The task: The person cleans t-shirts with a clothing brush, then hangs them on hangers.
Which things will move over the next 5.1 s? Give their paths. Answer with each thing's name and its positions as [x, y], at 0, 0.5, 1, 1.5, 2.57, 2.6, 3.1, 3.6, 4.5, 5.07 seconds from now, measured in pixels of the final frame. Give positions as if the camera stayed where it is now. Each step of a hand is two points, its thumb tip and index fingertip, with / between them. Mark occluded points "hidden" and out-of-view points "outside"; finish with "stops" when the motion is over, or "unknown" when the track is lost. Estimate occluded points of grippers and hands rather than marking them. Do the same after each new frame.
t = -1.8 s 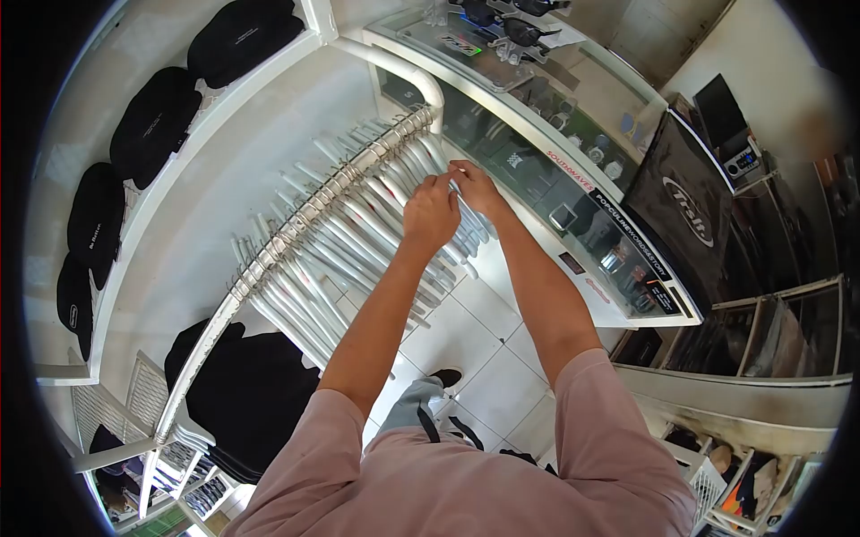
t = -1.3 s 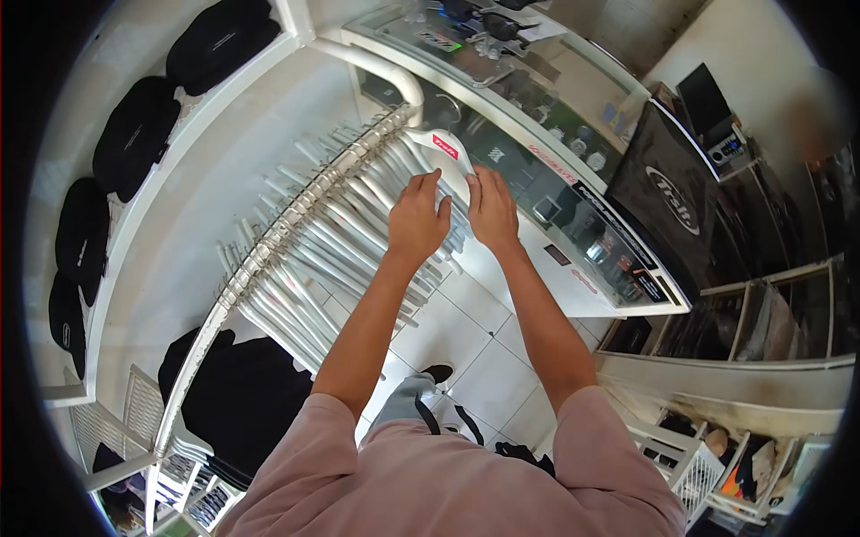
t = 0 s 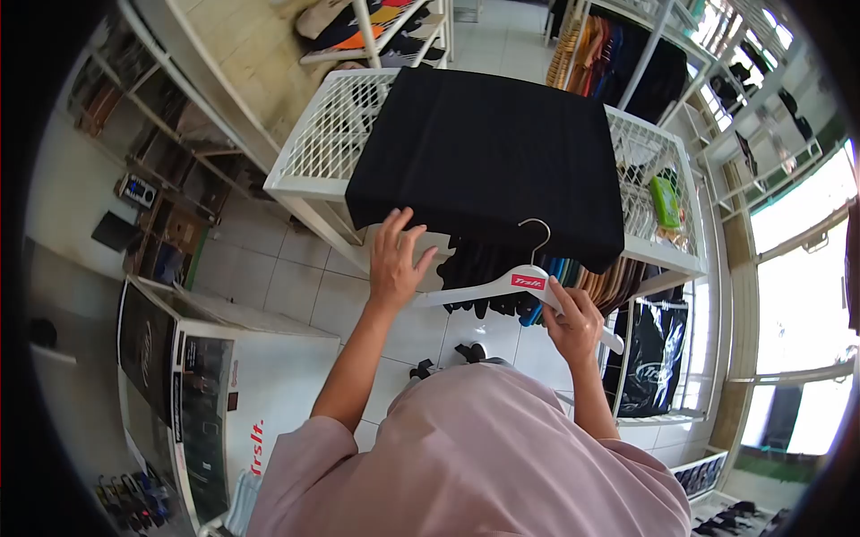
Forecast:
white hanger with red label: [521, 283] [517, 286] [448, 284] [540, 259] hidden hidden hidden hidden hidden hidden
left hand: [431, 248]/[422, 228] [414, 234]/[414, 227] [408, 216]/[404, 210] [404, 232]/[403, 224] [447, 191]/[442, 175] [448, 191]/[442, 176] [445, 184]/[436, 167] [465, 196]/[444, 194] [445, 201]/[424, 158] [378, 215]/[374, 219]
right hand: [547, 305]/[552, 278] [539, 313]/[546, 286] [481, 300]/[477, 278] [545, 265]/[562, 257] [573, 230]/[576, 213] [579, 233]/[580, 215] [622, 298]/[628, 270] [546, 218]/[561, 219] [545, 227]/[583, 192] [605, 265]/[602, 262]

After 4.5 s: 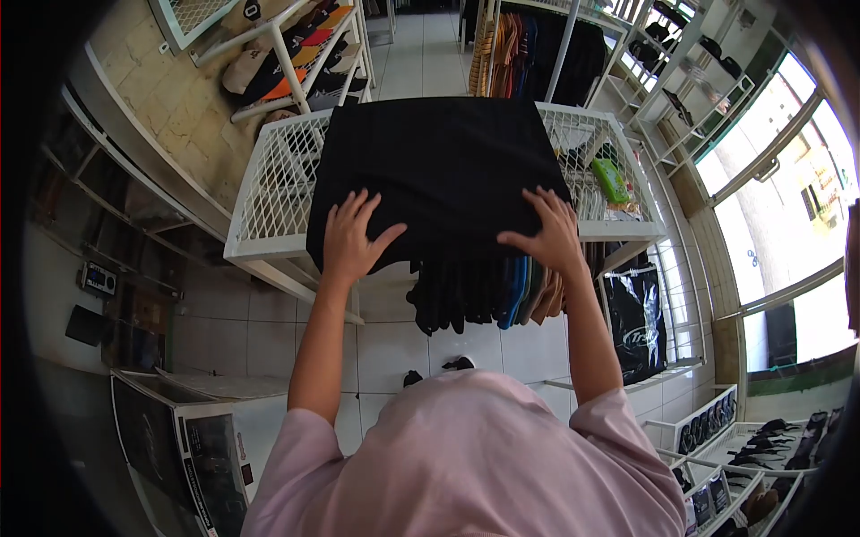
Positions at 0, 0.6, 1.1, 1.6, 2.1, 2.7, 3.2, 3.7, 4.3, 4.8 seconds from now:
black t-shirt with chest logo: [438, 181] [438, 184] [437, 196] [437, 191] [434, 181] [436, 187] [442, 191] [443, 196] stops
left hand: [404, 233]/[374, 196] [344, 263]/[341, 267] [409, 249]/[395, 243] [412, 232]/[389, 230] [410, 232]/[368, 203] [375, 186]/[367, 177] [386, 196]/[372, 190] [391, 202]/[377, 172] [385, 271]/[385, 261] [412, 188]/[400, 180]
right hand: [504, 235]/[532, 193] [568, 255]/[565, 253] [548, 243]/[555, 245] [522, 224]/[538, 223] [521, 213]/[533, 196] [578, 247]/[580, 243] [510, 194]/[520, 195] [505, 194]/[534, 170] [541, 264]/[542, 254] [522, 196]/[534, 186]

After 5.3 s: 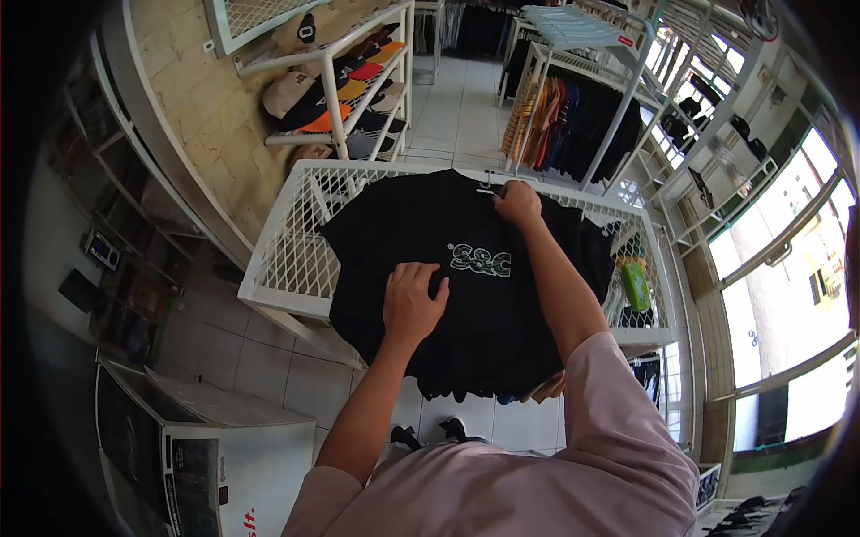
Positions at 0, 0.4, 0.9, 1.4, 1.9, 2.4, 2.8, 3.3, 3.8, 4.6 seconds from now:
white hanger with red label: [486, 189] [504, 176] [503, 117] [220, 340] [187, 405] [184, 409] [189, 395] [228, 384] [467, 368] [497, 346]
black t-shirt with chest logo: [464, 279] [463, 283] [468, 347] [332, 481] [282, 490] [255, 488] [248, 477] [276, 460] [430, 433] [532, 400]
left hand: [443, 280]/[436, 268] [444, 280]/[435, 269] [429, 297]/[417, 283] [230, 374]/[165, 318] [198, 436]/[152, 394] [192, 436]/[153, 396] [192, 423]/[159, 378] [225, 412]/[206, 371] [483, 387]/[451, 358] [525, 343]/[497, 340]
right hand: [496, 195]/[504, 194] [508, 118]/[514, 121] outside [215, 380]/[218, 352] [227, 446]/[238, 416] [237, 445]/[247, 440] [267, 408]/[254, 405] [276, 416]/[264, 403] [519, 379]/[542, 353] [630, 282]/[642, 264]

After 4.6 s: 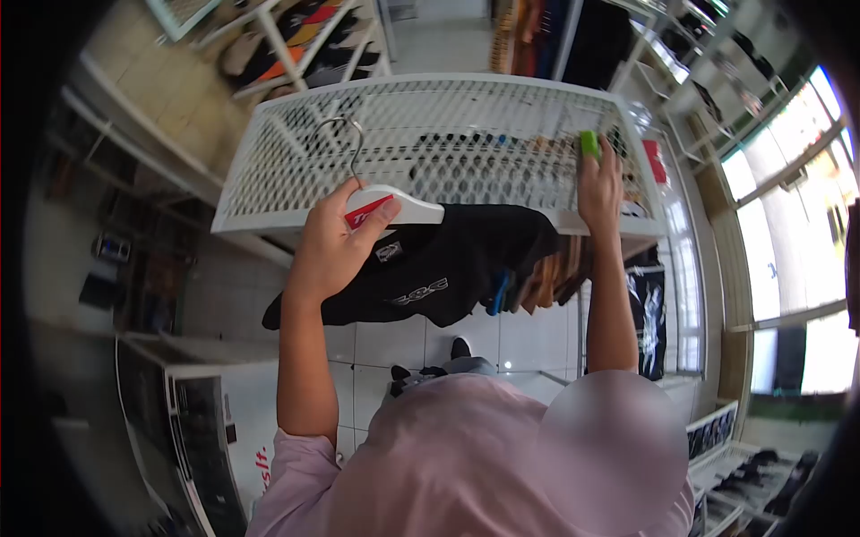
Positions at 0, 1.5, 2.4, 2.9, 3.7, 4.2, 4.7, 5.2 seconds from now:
white hanger with red label: [376, 208] [181, 397] [195, 386] [213, 397] [226, 394] [231, 394] [230, 393] [230, 406]
black t-shirt with chest logo: [430, 271] [233, 406] [240, 388] [232, 384] [206, 385] [216, 386] [225, 383] [244, 397]
green clothing brush: [590, 148] [268, 272] [265, 266] [264, 253] [223, 299] [260, 249] [276, 246] [277, 270]
left hand: [401, 200]/[384, 205] [177, 391]/[189, 395] [196, 384]/[198, 388] [217, 408]/[199, 386] [228, 411]/[218, 396] [235, 411]/[222, 396] [233, 411]/[221, 395] [233, 419]/[219, 402]
right hand: [583, 154]/[598, 135] [258, 285]/[273, 241] [261, 281]/[265, 236] [267, 263]/[265, 221] [231, 314]/[214, 283] [261, 258]/[257, 230] [277, 251]/[276, 219] [281, 283]/[272, 247]

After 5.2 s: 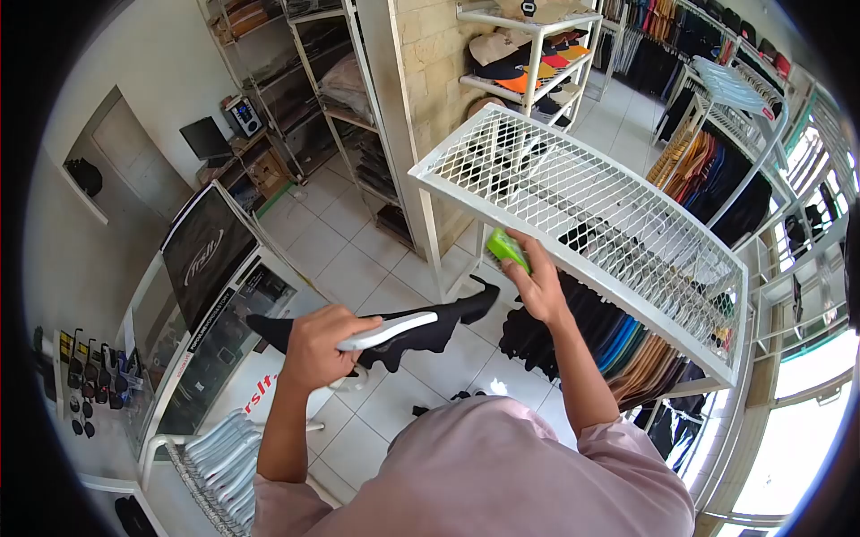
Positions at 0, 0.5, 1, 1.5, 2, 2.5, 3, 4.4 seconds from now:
white hanger with red label: [379, 332] [368, 260] [315, 290] [291, 297] [294, 311] [307, 315] [352, 350] [388, 342]
black t-shirt with chest logo: [403, 333] [403, 336] [370, 338] [383, 298] [365, 336] [366, 347] [373, 354] [373, 325]
green clothing brush: [508, 251] [429, 312] [382, 269] [343, 330] [464, 237] [436, 258] [402, 287] [468, 273]
left hand: [365, 344]/[374, 321] [384, 271]/[354, 256] [309, 279]/[327, 289] [280, 289]/[306, 300] [285, 304]/[307, 314] [298, 312]/[317, 322] [345, 368]/[349, 331] [369, 352]/[389, 331]
right hand: [505, 263]/[511, 230] [414, 349]/[420, 303] [380, 287]/[395, 237] [352, 353]/[344, 303] [441, 247]/[484, 213] [414, 274]/[453, 229] [401, 308]/[404, 252] [472, 294]/[480, 260]

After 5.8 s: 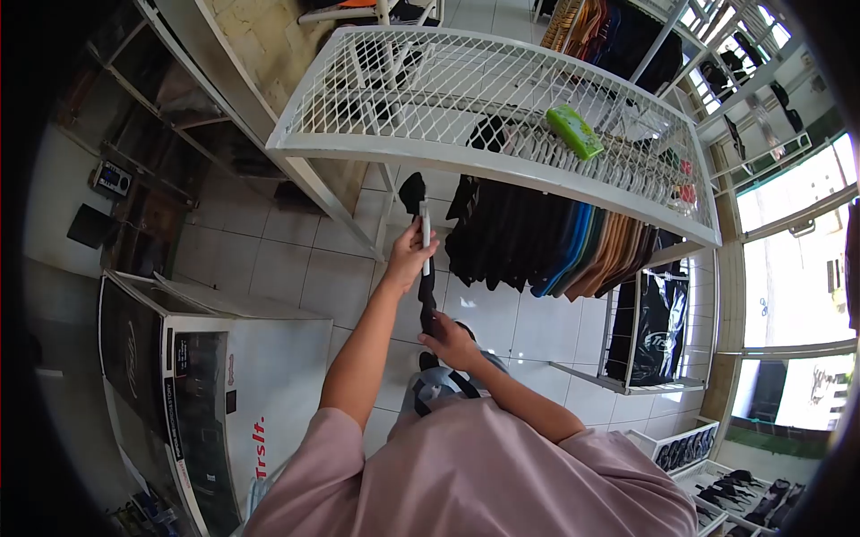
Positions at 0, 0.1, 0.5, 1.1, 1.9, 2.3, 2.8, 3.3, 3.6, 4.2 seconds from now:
white hanger with red label: [426, 231] [429, 220] [444, 187] hidden hidden hidden hidden hidden hidden hidden
black t-shirt with chest logo: [427, 282] [427, 272] [426, 258] [450, 226] [488, 222] hidden hidden hidden hidden hidden
black plastic Trslt bag: [648, 329] [648, 329] [648, 329] [648, 329] [648, 329] [648, 329] [703, 329] [708, 328] [716, 326] [808, 317]
left hand: [434, 245]/[422, 217] [438, 234]/[427, 206] [444, 213]/[441, 192] [456, 212]/[451, 189] [486, 238]/[476, 205] [573, 346]/[573, 316] [652, 346]/[644, 334] [646, 341]/[633, 337] [644, 337]/[632, 335] [696, 307]/[697, 297]
right hand: [424, 331]/[434, 310] [422, 321]/[432, 305] [420, 273]/[424, 259] [444, 229]/[445, 222] [514, 252]/[525, 234] [623, 346]/[629, 343] [675, 346]/[683, 348] [683, 341]/[683, 346] [681, 342]/[685, 342] [772, 363]/[777, 352]

